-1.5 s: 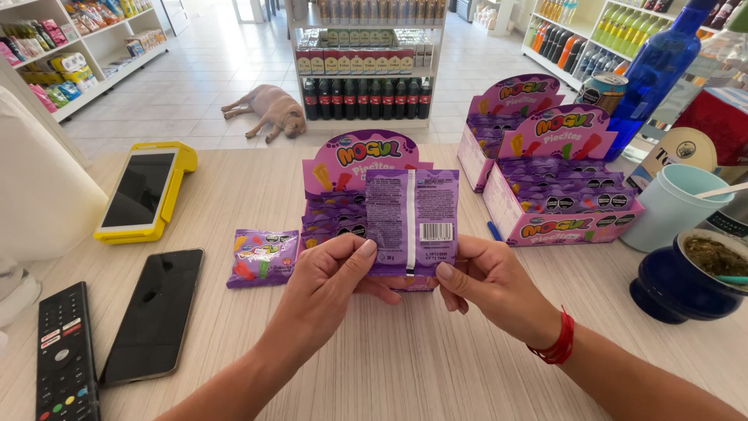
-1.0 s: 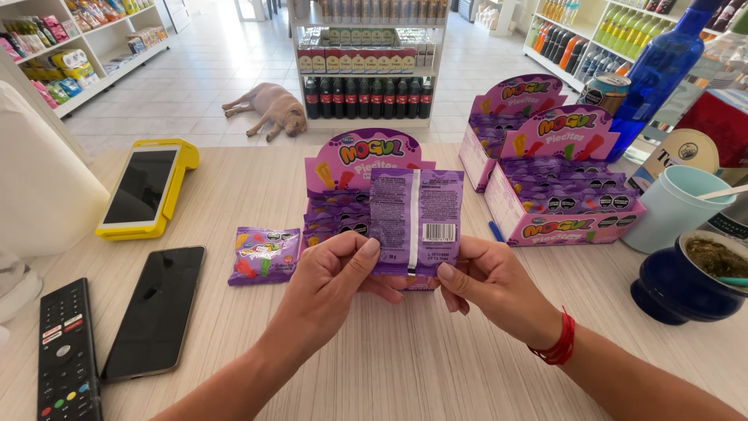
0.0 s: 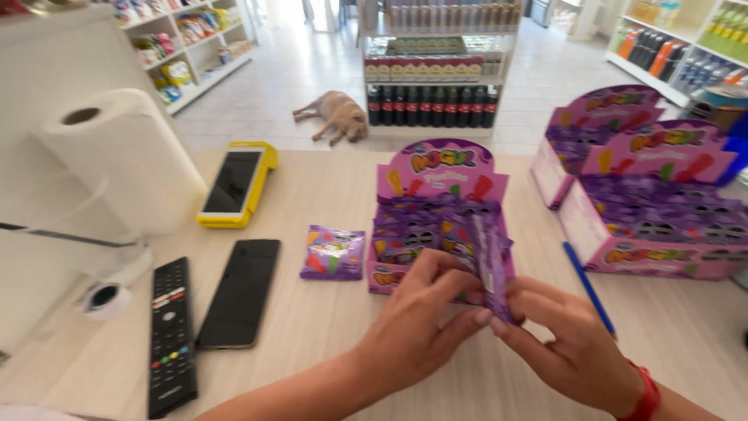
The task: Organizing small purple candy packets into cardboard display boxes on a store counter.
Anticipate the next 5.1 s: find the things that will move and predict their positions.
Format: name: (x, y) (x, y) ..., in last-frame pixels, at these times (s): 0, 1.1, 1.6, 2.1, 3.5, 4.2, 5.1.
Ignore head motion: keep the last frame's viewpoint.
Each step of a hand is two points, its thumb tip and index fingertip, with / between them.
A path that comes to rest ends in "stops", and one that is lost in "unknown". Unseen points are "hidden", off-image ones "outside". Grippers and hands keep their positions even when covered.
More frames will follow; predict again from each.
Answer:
purple Mogul candy packet: (491, 263) (321, 219) (323, 285) (322, 298) (297, 300) stops
purple Mogul candy packet: (404, 243) (404, 243) (404, 243) (404, 243) (409, 246) (431, 252) (462, 284)
left hand: (486, 311)/(480, 297) (317, 212)/(321, 211) (338, 264)/(316, 218) (341, 306)/(355, 252) (405, 259)/(402, 242) (400, 237)/(400, 227) (436, 256)/(427, 241)
right hand: (494, 321)/(519, 333) (474, 367)/(483, 375) (468, 372)/(484, 378) (468, 374)/(485, 381) (505, 359)/(481, 322) (492, 316)/(474, 273) (488, 321)/(501, 282)

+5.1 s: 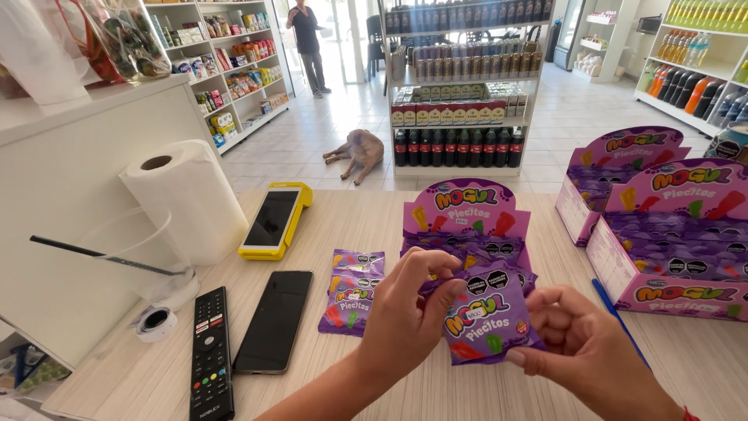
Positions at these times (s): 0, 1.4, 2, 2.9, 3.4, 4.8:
purple Mogul candy packet: (485, 313) (508, 300) stops
left hand: (460, 283)/(452, 269) (483, 301)/(483, 261) (493, 321)/(499, 290) (496, 335)/(499, 283) (491, 318)/(493, 269) (460, 321)/(489, 250)
right hand: (511, 354)/(524, 316) (513, 345)/(503, 305) (516, 347)/(505, 309) (515, 348)/(505, 313) (516, 347)/(506, 311) (516, 343)/(504, 306)

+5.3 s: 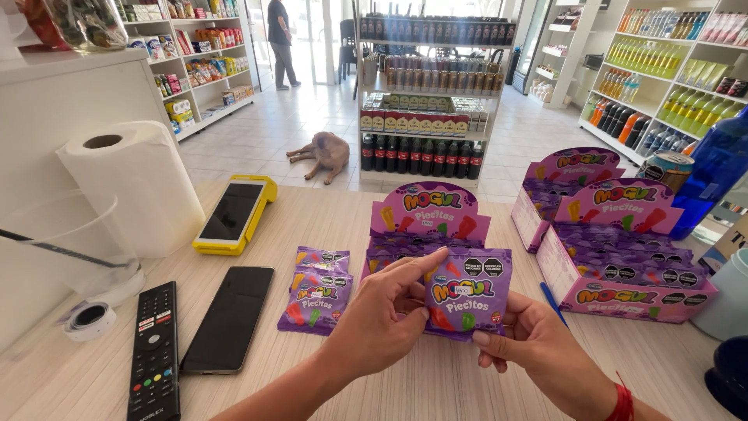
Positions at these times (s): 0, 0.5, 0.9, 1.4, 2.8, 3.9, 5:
purple Mogul candy packet: (466, 294) (464, 292) (463, 304) (464, 304) (460, 310) (460, 296) (468, 288)
left hand: (419, 311)/(447, 250) (429, 313)/(445, 247) (415, 315)/(447, 254) (415, 315)/(446, 255) (414, 321)/(447, 257) (434, 298)/(439, 245) (449, 333)/(460, 266)
right hand: (471, 336)/(463, 308) (470, 336)/(457, 302) (462, 349)/(455, 309) (463, 352)/(456, 320) (461, 358)/(455, 326) (467, 345)/(456, 302) (471, 336)/(466, 299)

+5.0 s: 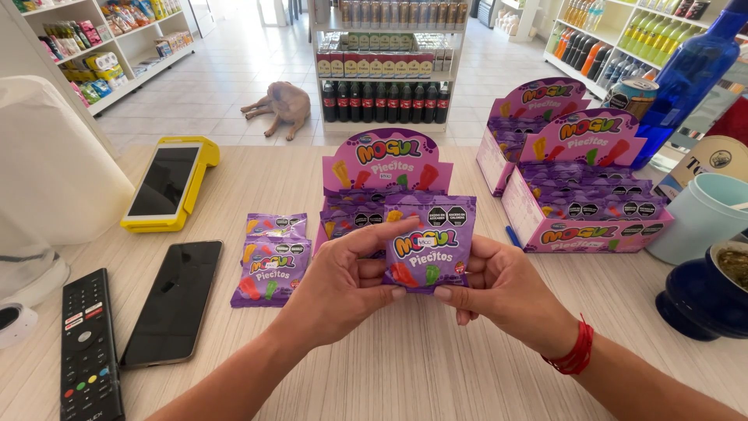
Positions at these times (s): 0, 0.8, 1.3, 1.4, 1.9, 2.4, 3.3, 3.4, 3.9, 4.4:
left hand: (410, 294)/(419, 222) (408, 291)/(392, 183) (408, 291)/(387, 181) (410, 290)/(386, 183) (407, 291)/(388, 182) (408, 292)/(387, 182) (405, 292)/(388, 185) stops

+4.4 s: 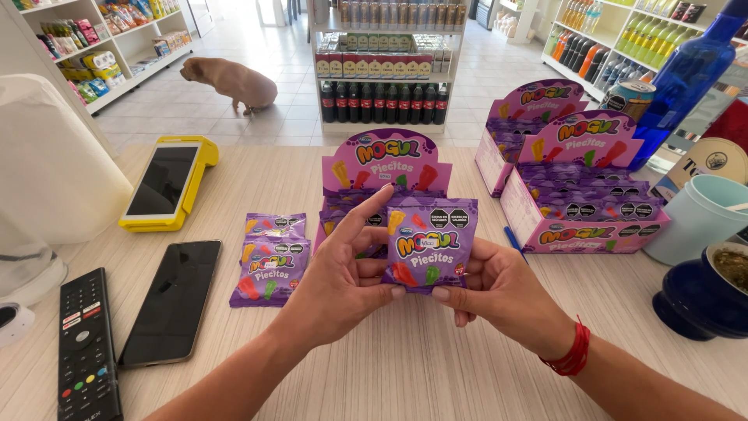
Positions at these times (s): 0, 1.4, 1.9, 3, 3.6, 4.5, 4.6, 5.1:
purple Mogul candy packet: (431, 246) (430, 246) (430, 246) (431, 247) (432, 246) (428, 244) (431, 240) (432, 264)
left hand: (408, 289)/(390, 187) (408, 290)/(390, 190) (406, 291)/(391, 190) (408, 290)/(392, 190) (406, 292)/(393, 191) (408, 289)/(385, 188) (413, 281)/(383, 189) (413, 303)/(433, 263)
right hand: (433, 294)/(426, 256) (432, 296)/(425, 256) (432, 296)/(425, 257) (432, 295)/(425, 260) (432, 296)/(425, 263) (436, 294)/(428, 258) (440, 288)/(432, 252) (427, 319)/(438, 294)

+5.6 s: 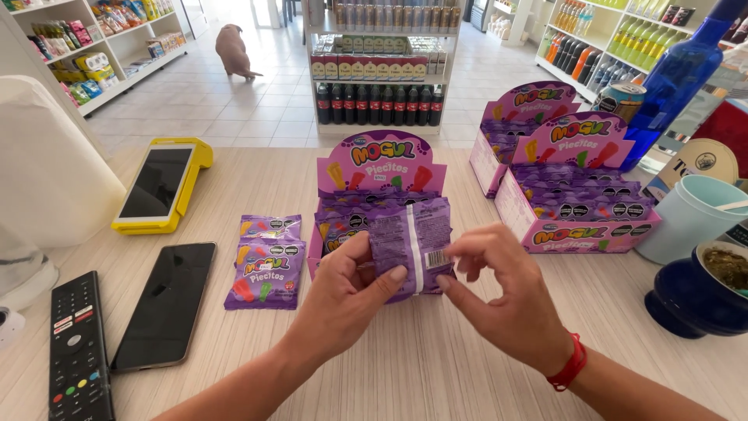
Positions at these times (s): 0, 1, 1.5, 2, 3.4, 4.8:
left hand: (407, 269)/(410, 250) (421, 292)/(412, 241) (414, 280)/(400, 245) (416, 284)/(400, 238) stops
right hand: (440, 277)/(446, 258) (445, 273)/(432, 255) stops

